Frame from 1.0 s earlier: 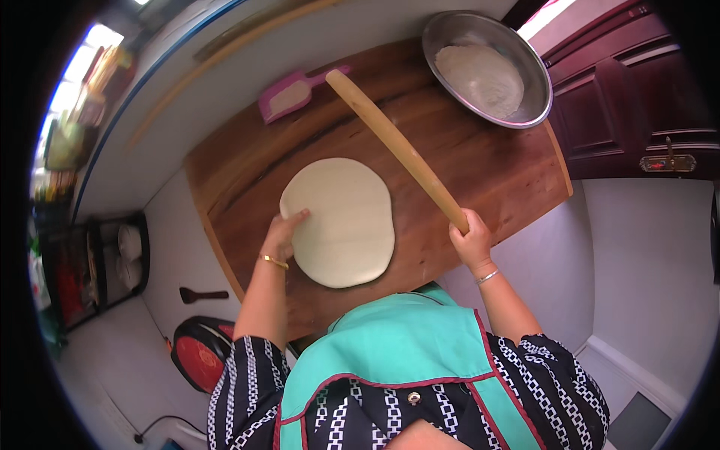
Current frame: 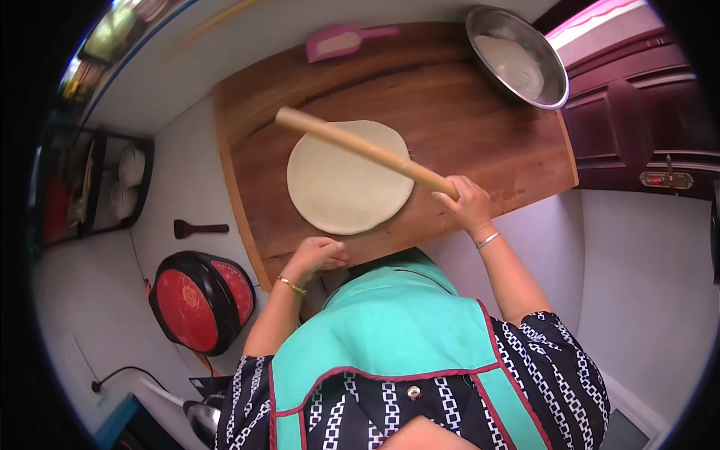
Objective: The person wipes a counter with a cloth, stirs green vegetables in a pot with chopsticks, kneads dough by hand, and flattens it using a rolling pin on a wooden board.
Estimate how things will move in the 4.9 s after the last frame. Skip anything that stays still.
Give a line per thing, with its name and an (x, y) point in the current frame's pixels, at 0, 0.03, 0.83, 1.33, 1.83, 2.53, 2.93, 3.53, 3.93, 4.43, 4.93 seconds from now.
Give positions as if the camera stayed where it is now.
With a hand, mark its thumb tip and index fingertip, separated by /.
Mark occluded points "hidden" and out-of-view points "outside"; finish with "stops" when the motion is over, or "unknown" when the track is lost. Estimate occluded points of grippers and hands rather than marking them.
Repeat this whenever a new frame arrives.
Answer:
wooden rolling pin: (371, 151) (359, 159) (345, 158) (340, 126) (351, 143) (370, 213) (369, 125) (326, 151) (300, 175) (352, 161) (439, 124)
round flattened dough: (349, 178) (349, 178) (349, 178) (349, 178) (349, 178) (349, 178) (349, 178) (349, 178) (349, 178) (349, 178) (340, 161)
left hand: (335, 235)/(337, 232) (324, 230)/(325, 225) (282, 155)/(274, 140) (274, 121)/(266, 110) (280, 153)/(275, 142) (327, 236)/(318, 211) (434, 123)/(430, 97) (377, 156)/(371, 133) (343, 175)/(336, 151) (295, 209)/(272, 196) (315, 206)/(318, 202)
right hand: (439, 195)/(448, 184) (434, 195)/(441, 182) (410, 139)/(409, 127) (393, 100)/(397, 87) (406, 112)/(407, 107) (437, 210)/(434, 191) (425, 186)/(427, 166) (380, 214)/(376, 190) (354, 238)/(345, 214) (414, 224)/(409, 201) (455, 173)/(457, 154)

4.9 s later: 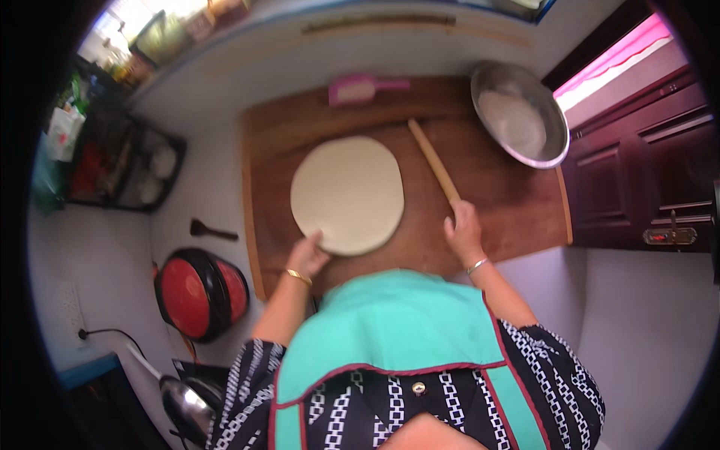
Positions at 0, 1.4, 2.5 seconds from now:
wooden rolling pin: (439, 174) (446, 193) (450, 177)
round flattened dough: (348, 196) (353, 211) (354, 212)
left hand: (319, 232)/(323, 229) (306, 224)/(309, 221) (320, 179)/(317, 178)
right hand: (447, 221)/(452, 204) (399, 228)/(403, 224) (460, 216)/(469, 198)

